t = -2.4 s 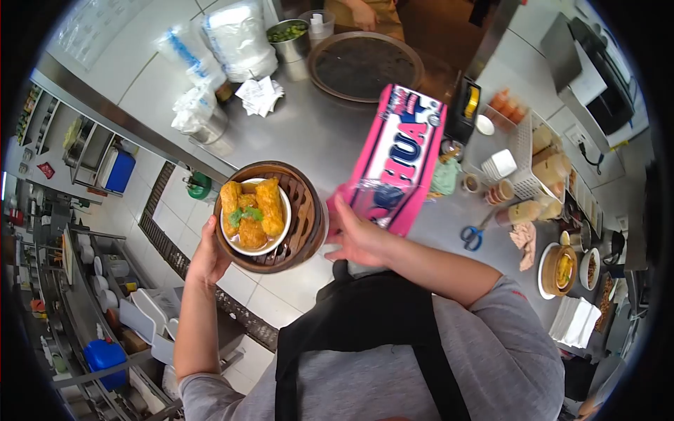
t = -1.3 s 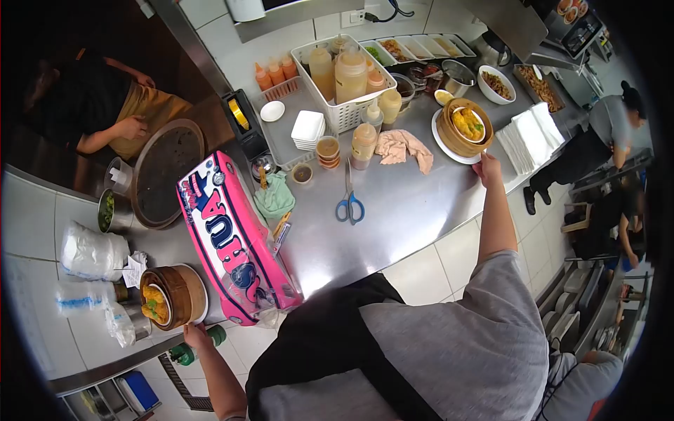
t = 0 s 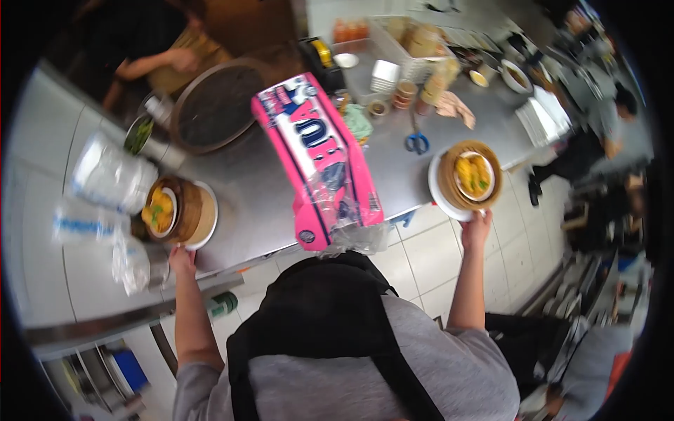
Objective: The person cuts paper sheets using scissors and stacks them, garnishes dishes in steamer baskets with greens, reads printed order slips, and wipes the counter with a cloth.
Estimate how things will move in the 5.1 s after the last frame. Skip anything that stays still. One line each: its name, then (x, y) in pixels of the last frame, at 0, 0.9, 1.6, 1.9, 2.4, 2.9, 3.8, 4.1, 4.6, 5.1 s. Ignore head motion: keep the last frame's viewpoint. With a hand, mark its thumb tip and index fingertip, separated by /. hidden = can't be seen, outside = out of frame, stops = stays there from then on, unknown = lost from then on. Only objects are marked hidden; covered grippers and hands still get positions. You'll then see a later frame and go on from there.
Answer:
dark brown steamer basket with a bowl of rolls: (168, 210) (181, 206) (158, 210) (158, 210) (158, 210) (158, 210) (232, 227) (242, 227) stops
light bamboo steamer basket with a bowl of rolls: (471, 175) (259, 230) (245, 221) (232, 194) (237, 160) (231, 158) (231, 158) (235, 157) (182, 160) (169, 213)
light bamboo steamer basket with a bowl of rolls: (200, 214) (202, 224) hidden hidden hidden (164, 227) stops
round white plate: (206, 218) (205, 231) stops
round white plate: (451, 195) (248, 260) (257, 252) (261, 233) (264, 225) (225, 237) (225, 237) (225, 237) (239, 254) (248, 257)
left hand: (180, 241)/(179, 240) (173, 245)/(170, 241) (217, 208)/(221, 197) (210, 183)/(212, 173) (214, 155)/(211, 149) (123, 220)/(121, 208) (159, 169)/(163, 162) (219, 154)/(219, 159) (159, 154)/(165, 155) (146, 212)/(152, 207)
right hand: (475, 206)/(482, 202) (291, 250)/(297, 235) (287, 230)/(289, 216) (294, 228)/(297, 206) (297, 228)/(296, 204) (197, 199)/(199, 176) (270, 219)/(273, 206) (274, 228)/(286, 213) (269, 226)/(287, 213) (277, 226)/(287, 211)

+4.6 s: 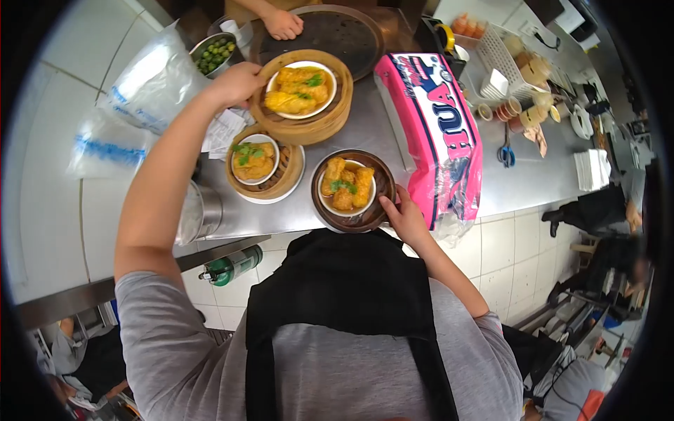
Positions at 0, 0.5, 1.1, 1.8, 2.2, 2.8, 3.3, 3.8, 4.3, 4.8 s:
dark brown steamer basket with a bowl of rolls: (353, 189) (354, 190) (350, 191) (352, 115) stops
light bamboo steamer basket with a bowl of rolls: (302, 96) (251, 155) (254, 151) (264, 120) stops
light bamboo steamer basket with a bowl of rolls: (263, 162) (263, 162) (263, 162) (276, 156) (289, 143) stops
round white plate: (274, 192) (274, 192) (271, 195) (271, 178) (303, 169) stops
round white plate: (337, 221) (343, 225) (345, 225) (343, 145) (354, 144) stops
white printed order slip: hidden hidden hidden hidden hidden hidden (295, 183) (202, 102) (242, 120) hidden
left hand: (264, 79)/(266, 83) (217, 148)/(224, 143) (210, 182)/(223, 179) (249, 162)/(265, 159) (305, 228)/(305, 222) (367, 212)/(370, 205) (295, 183)/(237, 166) (212, 106)/(203, 103) (242, 127)/(207, 120) unknown
right hand: (382, 198)/(395, 188) (387, 200)/(394, 186) (382, 205)/(387, 194) (391, 131)/(389, 127) (500, 52)/(498, 33) unknown

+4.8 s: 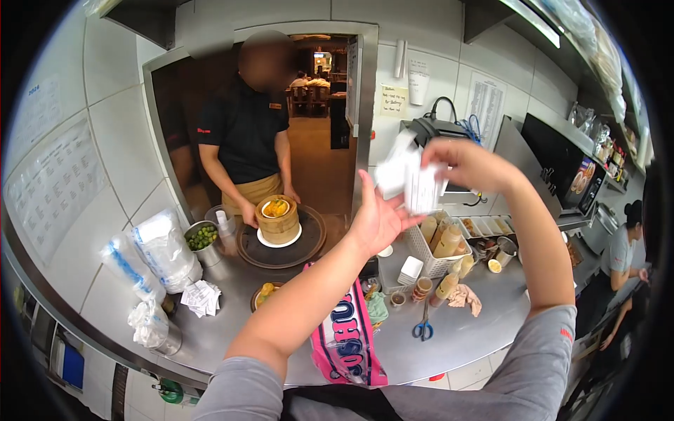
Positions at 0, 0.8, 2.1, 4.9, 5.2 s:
white printed order slip: (421, 186) (167, 174) outside hidden outside
white printed order slip: (394, 168) (160, 222) hidden hidden hidden
left hand: (372, 170)/(408, 174) (141, 199)/(141, 187) outside unknown
right hand: (440, 179)/(427, 167) outside unknown

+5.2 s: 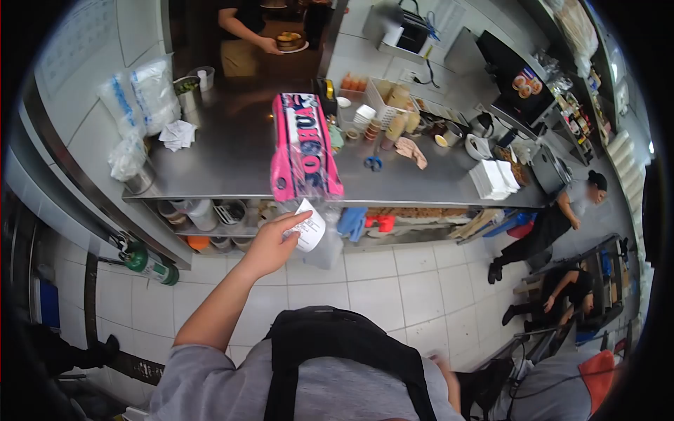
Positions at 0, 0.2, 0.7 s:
white printed order slip: (306, 225) (250, 215) (180, 147)
left hand: (297, 236)/(311, 215) (242, 226)/(249, 204) (186, 161)/(177, 136)
right hand: (449, 352)/(448, 348) (408, 341)/(410, 339) (410, 213)/(416, 213)

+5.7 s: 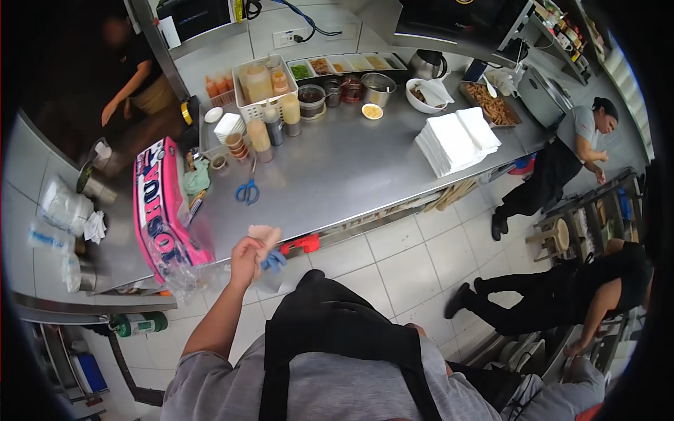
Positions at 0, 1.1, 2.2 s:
peach wiping cloth: (263, 239) (345, 155) (391, 133)
left hand: (263, 255)/(266, 255) (374, 158)/(370, 135) (407, 129)/(406, 114)
right hand: (399, 331)/(401, 327) (379, 332)/(382, 330) (466, 238)/(463, 239)

